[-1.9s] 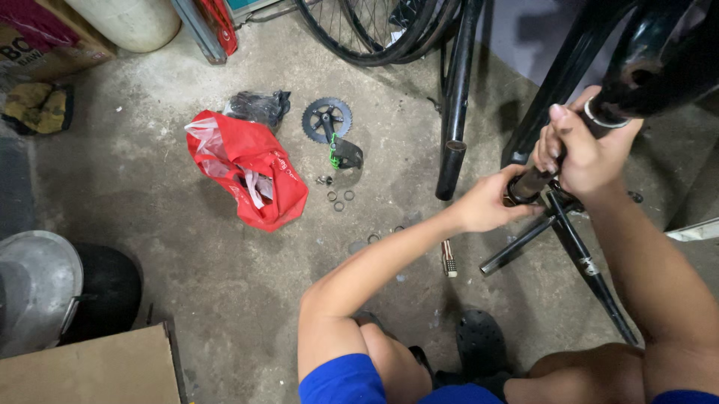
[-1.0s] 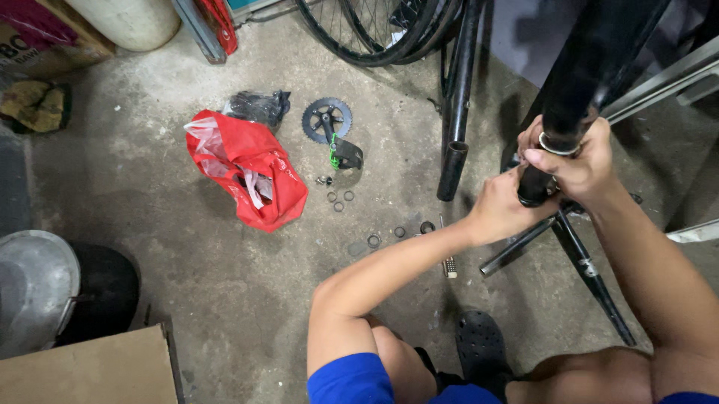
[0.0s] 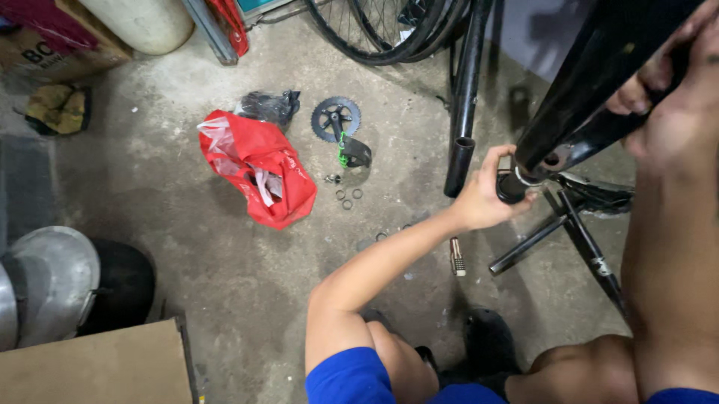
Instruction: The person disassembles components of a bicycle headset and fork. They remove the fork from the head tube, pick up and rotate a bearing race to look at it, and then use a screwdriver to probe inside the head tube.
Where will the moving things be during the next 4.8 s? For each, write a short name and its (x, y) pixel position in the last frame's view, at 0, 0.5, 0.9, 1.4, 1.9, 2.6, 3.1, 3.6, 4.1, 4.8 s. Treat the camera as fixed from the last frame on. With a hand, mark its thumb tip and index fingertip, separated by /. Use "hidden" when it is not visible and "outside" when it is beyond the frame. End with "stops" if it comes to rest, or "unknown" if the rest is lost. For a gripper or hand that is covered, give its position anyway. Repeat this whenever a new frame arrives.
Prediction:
black bicycle fork: (553, 146) (530, 166) (536, 166) (540, 164) (543, 163) (547, 161) (537, 166) (526, 179) (537, 162) (536, 169)
left hand: (531, 202)/(514, 149) (534, 198)/(524, 143) (538, 200)/(528, 144) (541, 197)/(526, 143) (540, 198)/(524, 143) (540, 197)/(525, 142) (538, 200)/(519, 142) (526, 206)/(529, 160) (533, 200)/(513, 141) (537, 199)/(518, 142)
right hand: (715, 45)/(665, 79) (655, 84)/(629, 90) (659, 83)/(639, 97) (679, 74)/(631, 127) (682, 80)/(643, 130) (699, 81)/(649, 127) (662, 82)/(643, 92) (643, 101)/(627, 110) (691, 67)/(643, 124) (664, 88)/(641, 123)

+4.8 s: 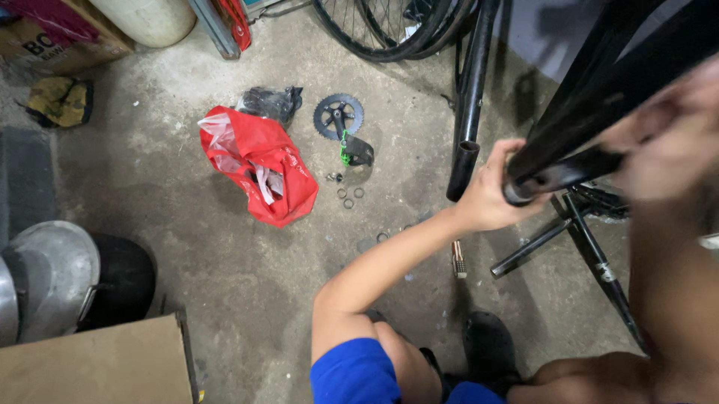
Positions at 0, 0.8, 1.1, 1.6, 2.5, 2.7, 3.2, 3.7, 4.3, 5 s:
black bicycle fork: (543, 172) (560, 143) (568, 81) (524, 30) outside outside (522, 5) (541, 2) outside outside
left hand: (543, 201)/(525, 143) (566, 119)/(589, 117) (564, 42)/(583, 59) outside outside outside outside outside outside outside
right hand: (678, 90)/(652, 126) (687, 51)/(657, 64) (685, 44)/(680, 5) (591, 3)/outside outside outside outside outside outside outside

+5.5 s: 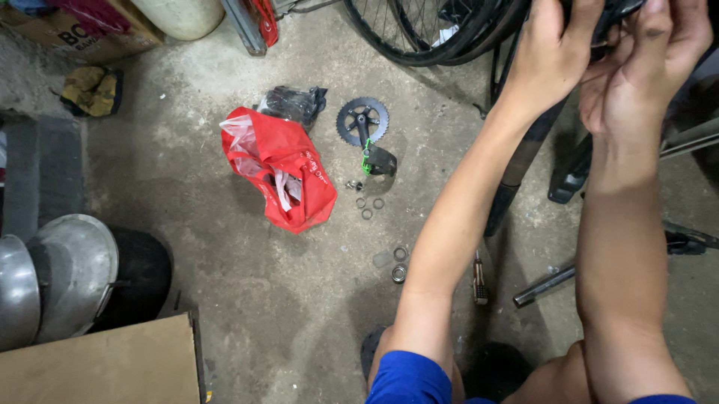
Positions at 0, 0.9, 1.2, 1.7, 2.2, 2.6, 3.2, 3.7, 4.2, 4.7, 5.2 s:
black bicycle fork: (603, 25) (564, 96) (557, 104) (542, 131) (529, 152) (525, 154) (511, 167) (507, 171) (515, 167) (515, 159) (516, 156)
round headset bearing race: hidden (549, 129) (543, 134) (530, 157) (519, 176) (515, 176) (504, 191) (498, 193) (501, 186) (499, 180) (506, 178)
left hand: outside (555, 76)/(555, 66) (544, 74)/(549, 75) (538, 109)/(534, 106) (524, 134)/(523, 127) (518, 138)/(514, 123) (511, 119)/(506, 122) (512, 108)/(507, 114) (519, 111)/(512, 103) (526, 114)/(507, 95) (521, 103)/(519, 86)
right hand: outside (595, 68)/(618, 39) (589, 81)/(613, 52) (562, 114)/(589, 91) (548, 143)/(571, 117) (546, 146)/(568, 121) (549, 156)/(558, 128) (543, 189)/(530, 153) (493, 239)/(480, 177) (478, 222)/(474, 166) (483, 220)/(493, 181)

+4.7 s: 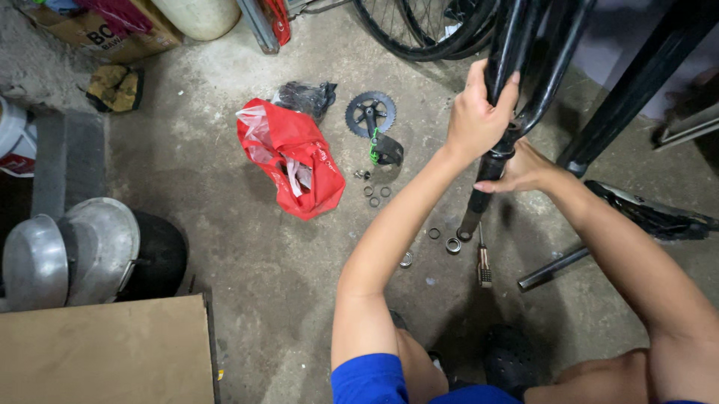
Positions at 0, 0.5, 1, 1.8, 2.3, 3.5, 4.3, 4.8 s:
left hand: (517, 78)/(500, 64) (513, 69)/(511, 57) (503, 60)/(522, 44) (573, 76)/(539, 25) (514, 84)/(533, 20) (505, 78)/(509, 58) (507, 87)/(502, 52) (495, 85)/(495, 52)
right hand: (480, 193)/(475, 142) (483, 189)/(492, 152) (482, 186)/(490, 150) (482, 188)/(473, 149) (483, 188)/(490, 152) (482, 187)/(486, 155) (480, 186)/(479, 156) (476, 189)/(477, 157)

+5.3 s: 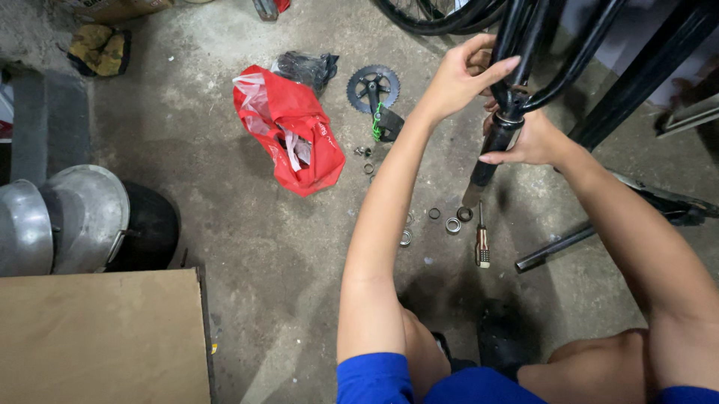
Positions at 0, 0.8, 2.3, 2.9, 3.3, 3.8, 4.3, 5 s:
black bicycle fork: (513, 101) (520, 103) (529, 73) (542, 46) (555, 12) hidden hidden (419, 165)
round headset bearing race: (507, 121) (514, 123) (512, 115) (516, 108) (505, 118) (506, 121) (512, 116) (525, 110)
left hand: (510, 66)/(508, 46) (513, 117)/(516, 78) outside outside outside unknown
right hand: (484, 165)/(491, 136) (492, 166)/(494, 99) (495, 137)/(494, 104) (514, 115)/(502, 100) (501, 127)/(494, 107) (501, 129)/(494, 108) (506, 125)/(495, 117) (520, 117)/(508, 111)

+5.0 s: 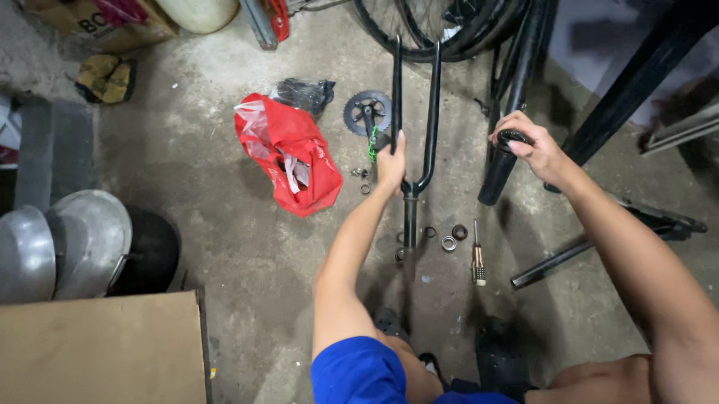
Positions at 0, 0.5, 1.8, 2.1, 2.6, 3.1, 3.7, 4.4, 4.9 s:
black bicycle fork: (412, 186) (435, 200) (421, 225) (420, 224) (412, 228) stops
round headset bearing race: (513, 140) (513, 135) (534, 127) (540, 127) (532, 140) (508, 146) (514, 159) (526, 155) (516, 152)
left hand: (401, 134)/(405, 151) (421, 152)/(426, 173) (423, 190)/(414, 197) (420, 180)/(413, 182) (509, 144)/(510, 126) (494, 159)/(498, 140) (495, 165)/(502, 150) (498, 167)/(509, 150) (494, 159)/(502, 145)
right hand: (509, 147)/(497, 140) (510, 136)/(497, 134) (516, 151)/(518, 117) (523, 150)/(529, 116) (518, 166)/(525, 119) (510, 175)/(499, 122) (531, 168)/(512, 134) (549, 156)/(529, 126) (536, 154)/(520, 121)

